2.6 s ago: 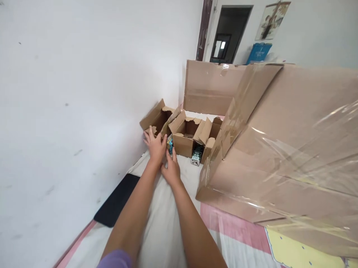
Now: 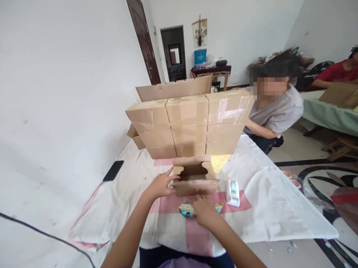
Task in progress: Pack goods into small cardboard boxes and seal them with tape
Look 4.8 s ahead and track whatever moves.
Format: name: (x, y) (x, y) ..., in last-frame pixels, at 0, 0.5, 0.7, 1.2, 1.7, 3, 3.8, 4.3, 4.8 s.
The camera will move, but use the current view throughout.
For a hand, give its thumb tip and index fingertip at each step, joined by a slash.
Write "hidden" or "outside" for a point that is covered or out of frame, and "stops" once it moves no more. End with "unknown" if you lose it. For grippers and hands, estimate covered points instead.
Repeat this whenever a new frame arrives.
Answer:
small cardboard box: (194, 177) (197, 174) (195, 177) (194, 185) (193, 186) (191, 188) stops
blue snack packet: (197, 210) (250, 180) (241, 160) (185, 168) (186, 187) (202, 189) (196, 189) (192, 189) hidden
left hand: (173, 190)/(179, 180) (178, 185)/(181, 174) (178, 188)/(181, 177) (180, 195)/(179, 182) (183, 195)/(179, 177) (199, 191)/(203, 186) (203, 191)/(208, 189) (166, 185)/(172, 184) (176, 186)/(179, 176)
right hand: (198, 215)/(193, 204) (245, 184)/(245, 190) (241, 158)/(244, 169) (191, 174)/(187, 169) (190, 193)/(187, 185) (212, 210)/(207, 206) (211, 207)/(207, 204) (210, 193)/(210, 186) (208, 187)/(212, 176)

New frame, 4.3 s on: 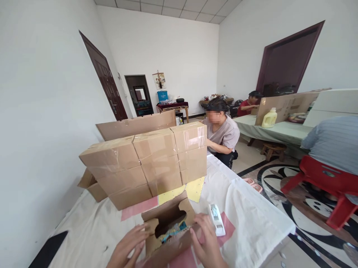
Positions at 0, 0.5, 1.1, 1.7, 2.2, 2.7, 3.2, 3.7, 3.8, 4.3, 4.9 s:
left hand: (139, 244)/(148, 237) (153, 238)/(156, 221) (159, 252)/(165, 227) (155, 251)/(163, 227) (177, 247)/(176, 226) (175, 252)/(174, 228) outside/(203, 265) (223, 233)/(214, 207) (221, 233)/(214, 208) (220, 234)/(215, 209) (219, 233)/(217, 211)
right hand: (193, 229)/(191, 220) (191, 222)/(192, 206) (191, 221)/(190, 208) (223, 217)/(223, 212) (218, 224)/(218, 220) (217, 221)/(219, 225) (215, 216)/(219, 227) (215, 215)/(219, 227) (217, 215)/(220, 226) (220, 221)/(221, 228) (224, 228)/(225, 236)

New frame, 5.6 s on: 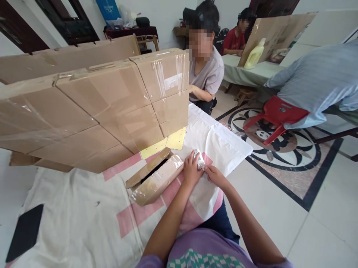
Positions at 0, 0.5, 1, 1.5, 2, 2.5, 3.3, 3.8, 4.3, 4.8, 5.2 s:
left hand: (203, 168)/(199, 153) (202, 168)/(199, 153) (201, 170)/(202, 157) (201, 171)/(205, 165) (199, 171)/(205, 167) stops

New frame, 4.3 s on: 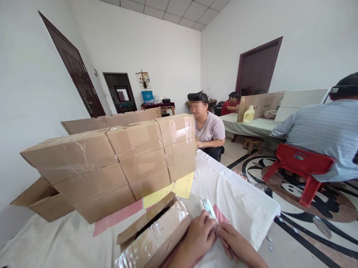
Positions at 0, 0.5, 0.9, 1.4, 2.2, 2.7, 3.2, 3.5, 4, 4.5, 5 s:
left hand: (211, 232)/(215, 227) (210, 231)/(214, 227) (210, 230)/(215, 227) (211, 231)/(215, 226) (210, 224)/(213, 223) (210, 224)/(213, 222) (210, 224)/(214, 222) (211, 224)/(213, 222) (212, 222)/(212, 222) (205, 216)/(210, 220) (206, 219)/(209, 221)
right hand: (214, 225)/(218, 237) (214, 225)/(219, 236) (214, 226)/(219, 236) (214, 226)/(218, 237) (214, 226)/(217, 236) (214, 226)/(218, 238) (215, 226)/(220, 240) (216, 229)/(219, 242) (218, 228)/(220, 241) (217, 235)/(214, 233) (213, 231)/(215, 230)

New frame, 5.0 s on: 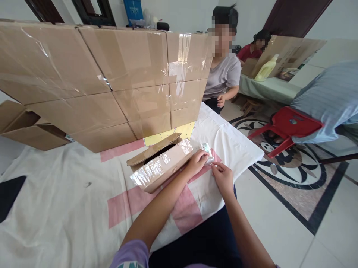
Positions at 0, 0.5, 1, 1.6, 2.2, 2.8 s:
left hand: (207, 157)/(210, 158) (207, 157)/(210, 158) (201, 155)/(207, 150) (208, 156)/(209, 160) (215, 156)/(208, 159) (213, 156)/(208, 157)
right hand: (212, 164)/(211, 164) (211, 163)/(211, 164) (213, 162)/(214, 164) (217, 161)/(214, 157) (215, 163)/(211, 156) (214, 162)/(210, 156)

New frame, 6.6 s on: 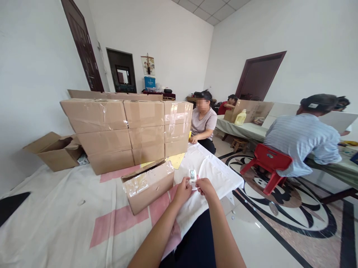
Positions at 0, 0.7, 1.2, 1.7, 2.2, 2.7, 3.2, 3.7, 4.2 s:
piece of clear tape: hidden hidden hidden hidden hidden hidden (173, 218) (147, 230) (148, 235)
left hand: (191, 186)/(191, 181) (190, 186)/(190, 179) (189, 188)/(191, 178) (193, 185)/(197, 184) (192, 183)/(192, 181) (191, 181)/(191, 181) (176, 221)/(177, 217) (146, 229)/(145, 226) (143, 239)/(147, 237)
right hand: (194, 177)/(194, 181) (194, 186)/(198, 183) (194, 186)/(198, 184) (193, 185)/(197, 186) (193, 184)/(197, 186) (192, 189)/(195, 186) (174, 223)/(172, 209) (154, 232)/(148, 223) (152, 236)/(146, 223)

